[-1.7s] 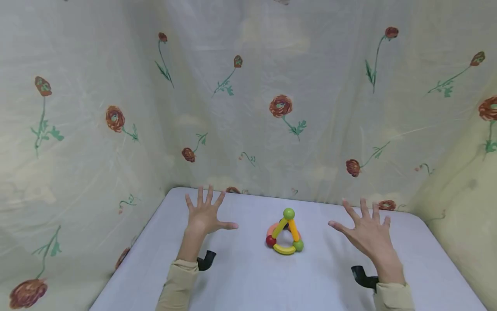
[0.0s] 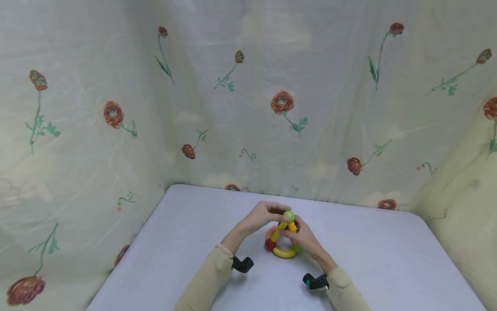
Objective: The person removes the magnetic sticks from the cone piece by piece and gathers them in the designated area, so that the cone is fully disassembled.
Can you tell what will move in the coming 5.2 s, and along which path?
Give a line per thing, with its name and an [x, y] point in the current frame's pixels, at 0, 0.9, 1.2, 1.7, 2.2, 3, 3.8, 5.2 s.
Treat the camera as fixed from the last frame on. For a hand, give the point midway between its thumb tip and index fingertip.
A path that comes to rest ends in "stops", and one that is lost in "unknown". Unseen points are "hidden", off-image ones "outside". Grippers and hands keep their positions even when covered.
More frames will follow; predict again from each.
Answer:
green magnetic ball: [289, 216] [291, 227] [291, 227] [290, 227] [291, 227] [289, 222] [269, 205] [274, 214]
green magnetic ball: [298, 249] [300, 261] hidden hidden hidden hidden [301, 260] [301, 260]
red magnetic ball: [269, 244] [271, 255] stops
straight yellow stick: [279, 231] [279, 244] stops
straight orange stick: [293, 230] [296, 242] stops
curved yellow stick: [284, 254] [286, 266] stops
curved pink stick: [270, 232] [272, 243] stops
left hand: [292, 210] [296, 223] [296, 223] [296, 223] [295, 222] [293, 217] [274, 201] [282, 226]

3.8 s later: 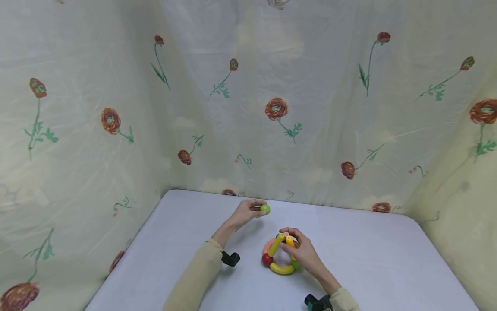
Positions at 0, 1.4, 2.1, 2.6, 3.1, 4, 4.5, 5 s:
straight yellow stick: [276, 244] [276, 244] [268, 243] [250, 255] stops
straight orange stick: [291, 246] [292, 246] [293, 245] [294, 245] [294, 245] [300, 247] [311, 252] [313, 262]
straight pink stick: [286, 234] [286, 234] [285, 235] [286, 236] [286, 236] [283, 240] [282, 257] [282, 257]
left hand: [270, 205] [278, 230] [274, 235] [254, 248] [265, 239] [287, 236] [286, 250] [284, 246]
right hand: [283, 231] [283, 231] [284, 230] [285, 230] [285, 230] [298, 235] [307, 243] [314, 252]

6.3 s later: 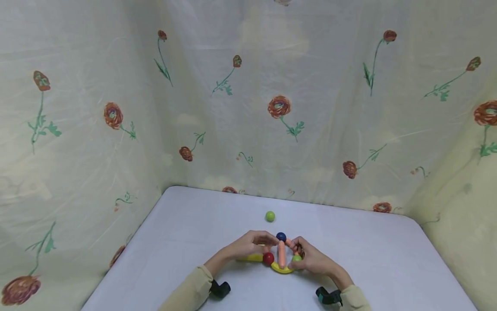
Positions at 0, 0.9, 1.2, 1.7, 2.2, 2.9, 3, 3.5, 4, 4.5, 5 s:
straight yellow stick: [252, 258] [253, 257] [252, 256] [250, 256] [246, 223] [243, 218] stops
straight pink stick: [282, 254] [282, 254] [282, 254] [282, 254] [282, 254] [282, 254] [282, 254] [282, 255] [285, 250] [281, 242] [245, 232]
left hand: [277, 240] [259, 250] [258, 251] [257, 251] [252, 220] [268, 222] [276, 230] [287, 242] [288, 244] [283, 239] [248, 230]

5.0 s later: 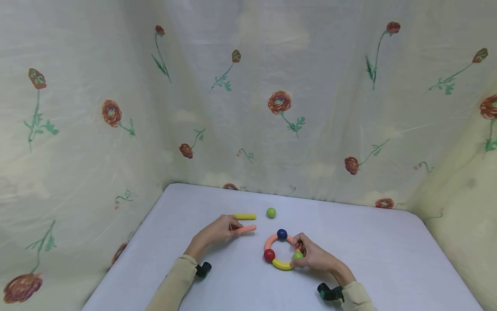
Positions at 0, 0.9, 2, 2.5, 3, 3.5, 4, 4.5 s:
green magnetic ball: [298, 257] [299, 258] [299, 258] [299, 258] [299, 258] [299, 255] [290, 239] [286, 238]
red magnetic ball: [269, 255] [271, 253] [271, 253] [271, 254] [270, 258] [270, 257] [295, 267] [297, 264]
dark blue magnetic ball: [282, 234] [282, 234] [282, 234] [282, 234] [282, 234] [280, 235] [268, 251] [269, 254]
straight orange stick: hidden [316, 267] [321, 250] [330, 226] [335, 228] stops
curved yellow stick: [282, 265] [287, 266] [288, 265] [288, 266] [285, 265] [287, 266] [299, 253] [297, 249]
curved pink stick: [271, 240] [273, 239] [274, 238] [273, 239] [274, 239] [267, 247] [278, 268] [283, 269]
curved pink stick: [293, 241] [294, 243] [294, 243] [294, 243] [294, 243] [293, 242] [277, 240] [276, 241]
left hand: [249, 227] [282, 242] [283, 243] [283, 243] [282, 234] [285, 229] [274, 244] [282, 244]
right hand: [294, 247] [299, 245] [315, 244] [324, 223] [314, 224] [300, 246] [294, 233] [296, 238]

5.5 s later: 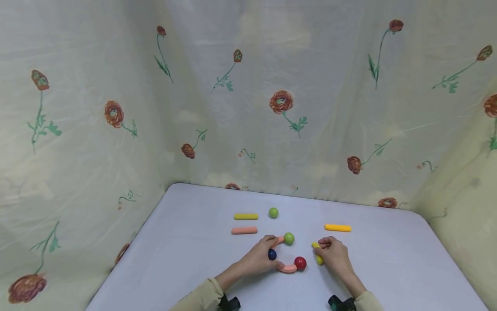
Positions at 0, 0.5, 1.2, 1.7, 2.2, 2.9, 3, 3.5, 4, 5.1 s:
green magnetic ball: [289, 238] [289, 238] [289, 238] [289, 238] [289, 238] [289, 238] [289, 238] [289, 238] [289, 237] [269, 241]
red magnetic ball: [300, 263] [300, 263] [300, 263] [300, 261] [304, 255] [293, 215] stops
dark blue magnetic ball: [272, 254] [272, 254] [272, 255] [272, 254] [272, 255] [272, 254] [272, 254] [272, 254] [271, 256] [291, 264]
curved yellow stick: [318, 252] [335, 255] [337, 255] stops
curved pink stick: [287, 269] [287, 269] [287, 269] [287, 269] [287, 269] [287, 268] [287, 269] [287, 269] [284, 268] [299, 254]
curved pink stick: [279, 241] [279, 241] [279, 241] [279, 241] [279, 241] [279, 242] [279, 241] [279, 241] [278, 239] [280, 264]
right hand: [318, 241] [335, 244] [318, 237] [299, 254] [303, 247] [294, 210] [294, 210] [295, 208] [293, 231] [299, 240]

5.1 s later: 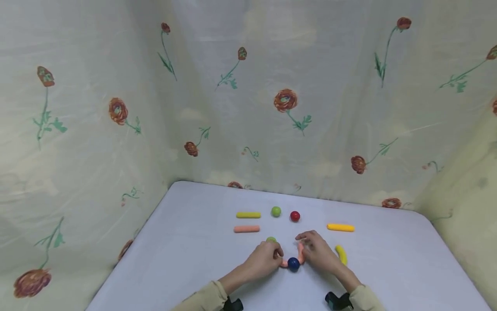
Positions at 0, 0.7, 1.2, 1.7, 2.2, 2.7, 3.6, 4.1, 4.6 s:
dark blue magnetic ball: [294, 263] [294, 263] [294, 263] [294, 263] [295, 261] [296, 261] [302, 219] stops
curved pink stick: [301, 253] [300, 251] [320, 255] [331, 256] [332, 254] [332, 254] hidden hidden hidden
left hand: [286, 252] [290, 257] [291, 256] [291, 256] [291, 256] [291, 256] [290, 256] [291, 256] [279, 236]
right hand: [301, 239] [304, 242] [324, 245] [331, 245] [296, 252] [295, 254] [304, 214] [302, 213] [302, 225]

